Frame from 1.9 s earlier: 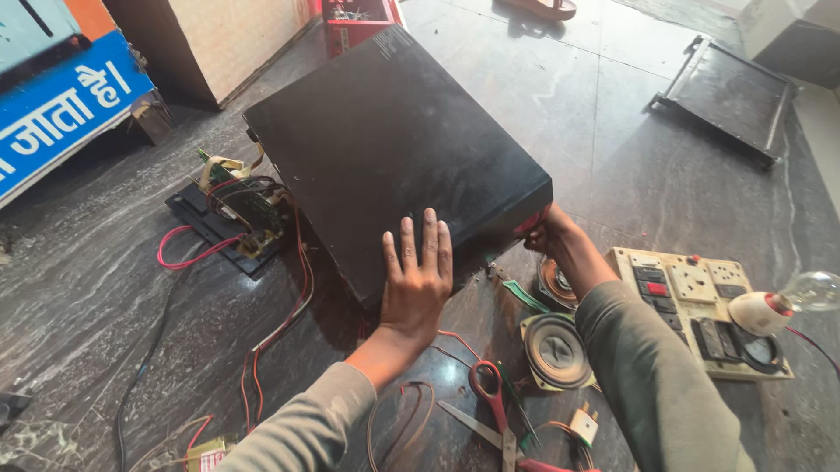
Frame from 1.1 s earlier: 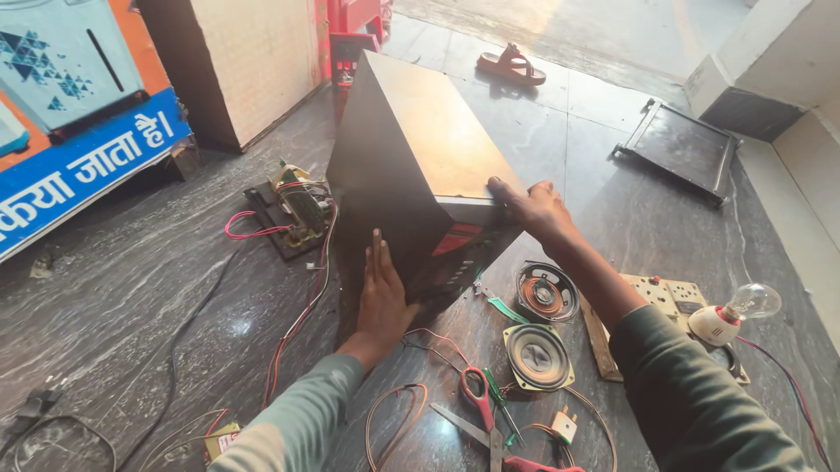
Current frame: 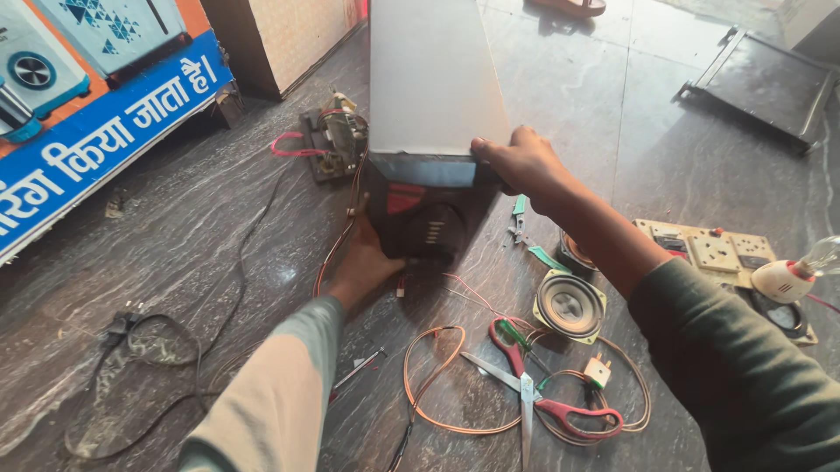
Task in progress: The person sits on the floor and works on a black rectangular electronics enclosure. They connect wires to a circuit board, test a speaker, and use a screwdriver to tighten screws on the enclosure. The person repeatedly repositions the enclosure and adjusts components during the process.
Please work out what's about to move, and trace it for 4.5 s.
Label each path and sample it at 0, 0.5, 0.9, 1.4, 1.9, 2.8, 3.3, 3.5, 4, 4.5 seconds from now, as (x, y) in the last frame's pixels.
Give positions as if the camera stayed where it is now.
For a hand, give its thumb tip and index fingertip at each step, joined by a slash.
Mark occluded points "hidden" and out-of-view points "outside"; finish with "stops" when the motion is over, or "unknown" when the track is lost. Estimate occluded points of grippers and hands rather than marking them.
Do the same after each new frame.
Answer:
black rectangular enclosure: (430, 131) (380, 135) (381, 137) (385, 124) (381, 129) (390, 112) (397, 105) (392, 112) (393, 114) (419, 100)
small speaker with yellow-green square frame: (570, 305) (570, 305) (570, 305) (537, 314) (485, 358) (450, 366) (440, 365) stops
red-handled scissors: (528, 391) (528, 391) (528, 391) (528, 391) (503, 428) (470, 420) stops
white plug with coiled copper-colored wire: (597, 372) (597, 372) (597, 372) (597, 372) (562, 352) hidden hidden hidden hidden (544, 357)
left hand: (405, 263)/(357, 195) (333, 235)/(288, 185) (333, 230)/(305, 191) (334, 224)/(275, 184) (338, 228)/(286, 185) (351, 210)/(308, 171) (355, 209)/(313, 163) (357, 209)/(315, 168) (354, 211)/(313, 169) (391, 143)/(379, 107)
right hand: (474, 141)/(498, 169) (455, 182)/(432, 165) (458, 245)/(452, 210) (496, 332)/(484, 289) (438, 415)/(403, 368) (380, 393)/(376, 369) (330, 344)/(323, 329) (340, 356)/(339, 351) (357, 326)/(350, 303) (480, 224)/(481, 203)

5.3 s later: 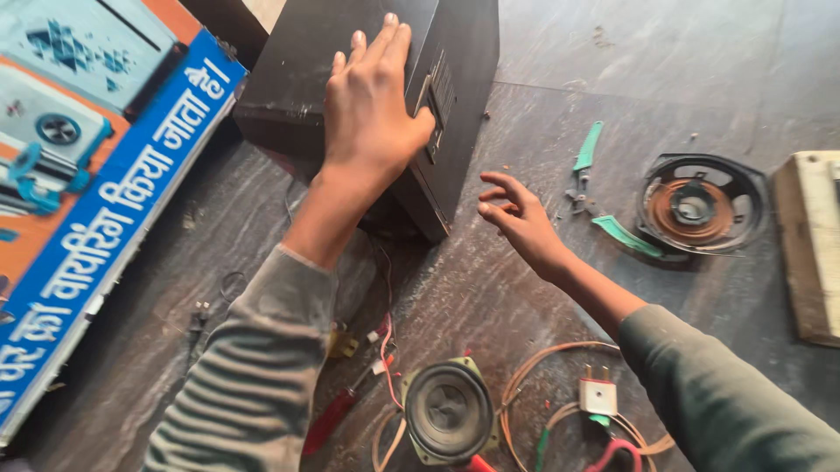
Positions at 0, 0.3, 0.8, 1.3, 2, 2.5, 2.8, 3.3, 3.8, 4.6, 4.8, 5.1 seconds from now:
black rectangular enclosure: (387, 105) (382, 91) (382, 85) (381, 84) (380, 78) (381, 75) (381, 72) (380, 71) (379, 65) (379, 64) (380, 62) (380, 56)
left hand: (418, 112)/(396, 26) (404, 122)/(392, 31) (405, 124)/(386, 22) (405, 111)/(388, 32) (404, 96)/(395, 35) (399, 66)/(401, 39) (395, 66)/(401, 39) (396, 66)/(404, 40) (399, 64)/(407, 39) (406, 61)/(413, 35) (408, 60)/(415, 32) (409, 40)/(418, 21)
right hand: (481, 207)/(480, 177) (443, 159)/(442, 137) (430, 154)/(433, 141) (428, 154)/(435, 141) (430, 154)/(436, 143) (433, 155)/(443, 149) (432, 155)/(442, 148) (425, 129)/(439, 135) (426, 124)/(442, 134) (434, 123)/(446, 131) (436, 113)/(448, 121) (422, 89)/(446, 62)

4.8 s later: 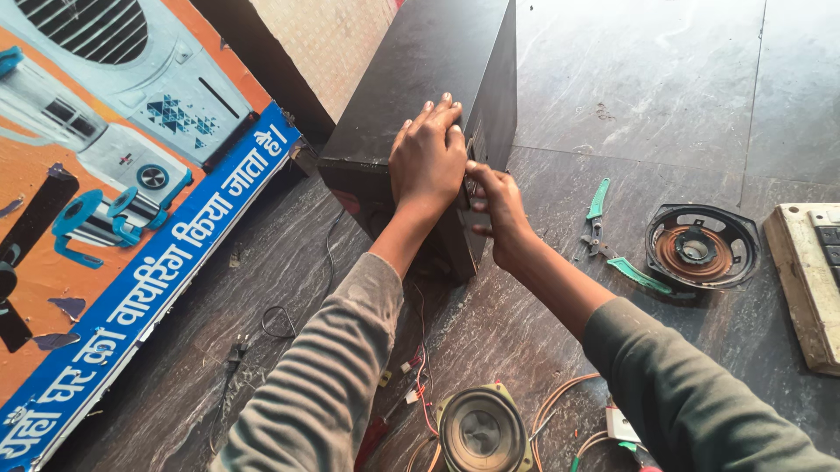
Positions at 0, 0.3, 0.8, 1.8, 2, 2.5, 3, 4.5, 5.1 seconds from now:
black rectangular enclosure: (427, 128) (427, 124) (433, 124) (422, 152) (435, 150) (493, 161) (528, 192) (588, 218) (615, 223)
circuit board on black panel with wires: hidden hidden hidden (349, 184) (349, 184) (349, 184) (349, 184) (349, 184) (397, 170)
left hand: (452, 127)/(457, 106) (453, 113)/(459, 98) (447, 103)/(453, 85) (414, 162)/(348, 114) (399, 130)/(390, 132) (511, 183)/(476, 197) (594, 276)/(557, 285) (559, 217)/(495, 193) (407, 177)/(407, 168)
right hand: (472, 169)/(478, 176) (463, 150)/(481, 130) (452, 152)/(488, 118) (455, 221)/(439, 140) (449, 204)/(449, 140) (563, 128)/(592, 135) (645, 113)/(696, 100) (642, 163)/(726, 108) (619, 134)/(688, 96)

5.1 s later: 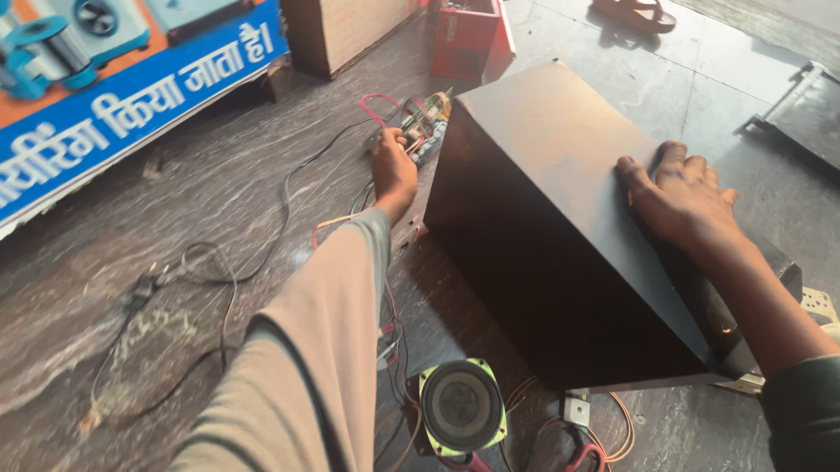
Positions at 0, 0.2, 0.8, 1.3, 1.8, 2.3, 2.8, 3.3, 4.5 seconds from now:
black rectangular enclosure: (591, 236) (594, 243) (594, 256) (589, 241) (552, 233) (560, 228) (579, 201) (577, 180) (571, 163)
circuit board on black panel with wires: (423, 128) (423, 125) (423, 133) (407, 166) (388, 190) (371, 204) stops
left hand: (399, 140)/(401, 131) (405, 142)/(404, 135) (403, 144)/(402, 142) (385, 181)/(385, 177) (378, 185)/(375, 180) (396, 113)/(429, 137) (444, 161)/(423, 170) (453, 184)/(462, 197) (440, 224)/(440, 191)
right hand: (627, 165)/(671, 153) (628, 171)/(675, 158) (633, 180)/(683, 163) (629, 178)/(680, 163) (594, 180)/(631, 159) (575, 268)/(634, 199) (610, 244)/(631, 167) (637, 203)/(657, 142) (503, 148)/(511, 106)

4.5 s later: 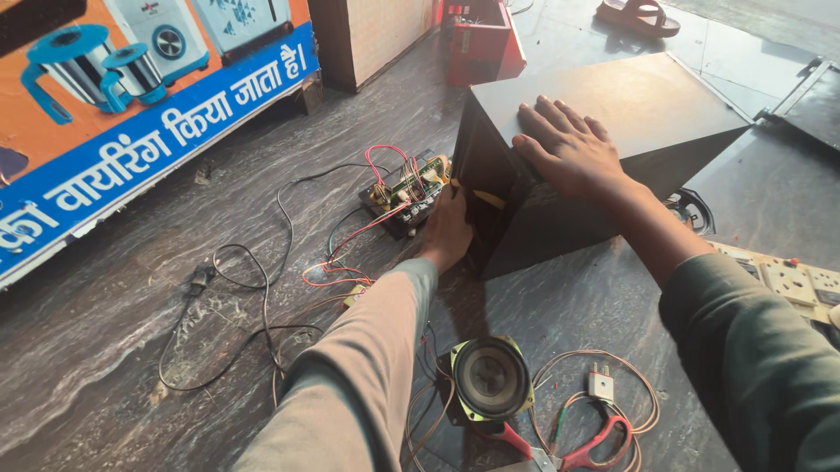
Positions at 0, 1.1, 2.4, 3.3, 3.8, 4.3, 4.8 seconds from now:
black power cord with plug: (266, 287) (267, 286) (228, 257) (233, 253) (236, 264) stops
left hand: (462, 220)/(461, 189) (390, 206)/(386, 201) (330, 182)/(327, 181) (339, 222)/(337, 216) (375, 203)/(370, 207) (379, 208)/(376, 204) (364, 203)/(355, 206)
right hand: (520, 143)/(526, 106) (499, 163)/(524, 89) (501, 181)/(469, 135) (441, 244)/(419, 210) (471, 262)/(452, 239) (474, 269)/(466, 248) (467, 275)/(459, 255)

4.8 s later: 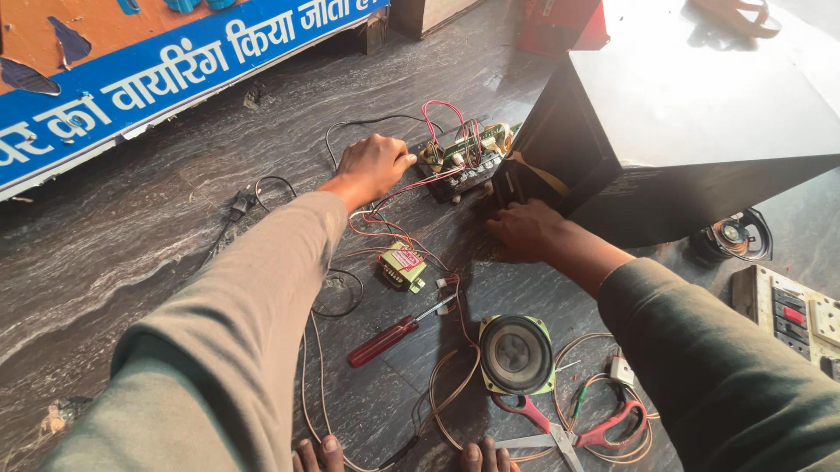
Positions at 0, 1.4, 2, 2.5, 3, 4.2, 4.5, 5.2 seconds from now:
small speaker with yellow-green square frame: (516, 354) (516, 354) (516, 354) (516, 354) (512, 359) (495, 288) stops
left hand: (414, 158)/(403, 159) (429, 175)/(422, 173) (465, 205)/(457, 201) (501, 260)/(496, 253) (492, 314)/(475, 302) (474, 344)/(482, 309) (473, 340)/(478, 312) (452, 322)/(474, 298)
right hand: (501, 251)/(496, 229) (487, 252)/(478, 228) (493, 279)/(472, 254) (528, 298)/(514, 271) (526, 349)/(532, 324) (506, 311)/(495, 293) (510, 313)/(488, 298) (491, 311)/(478, 291)

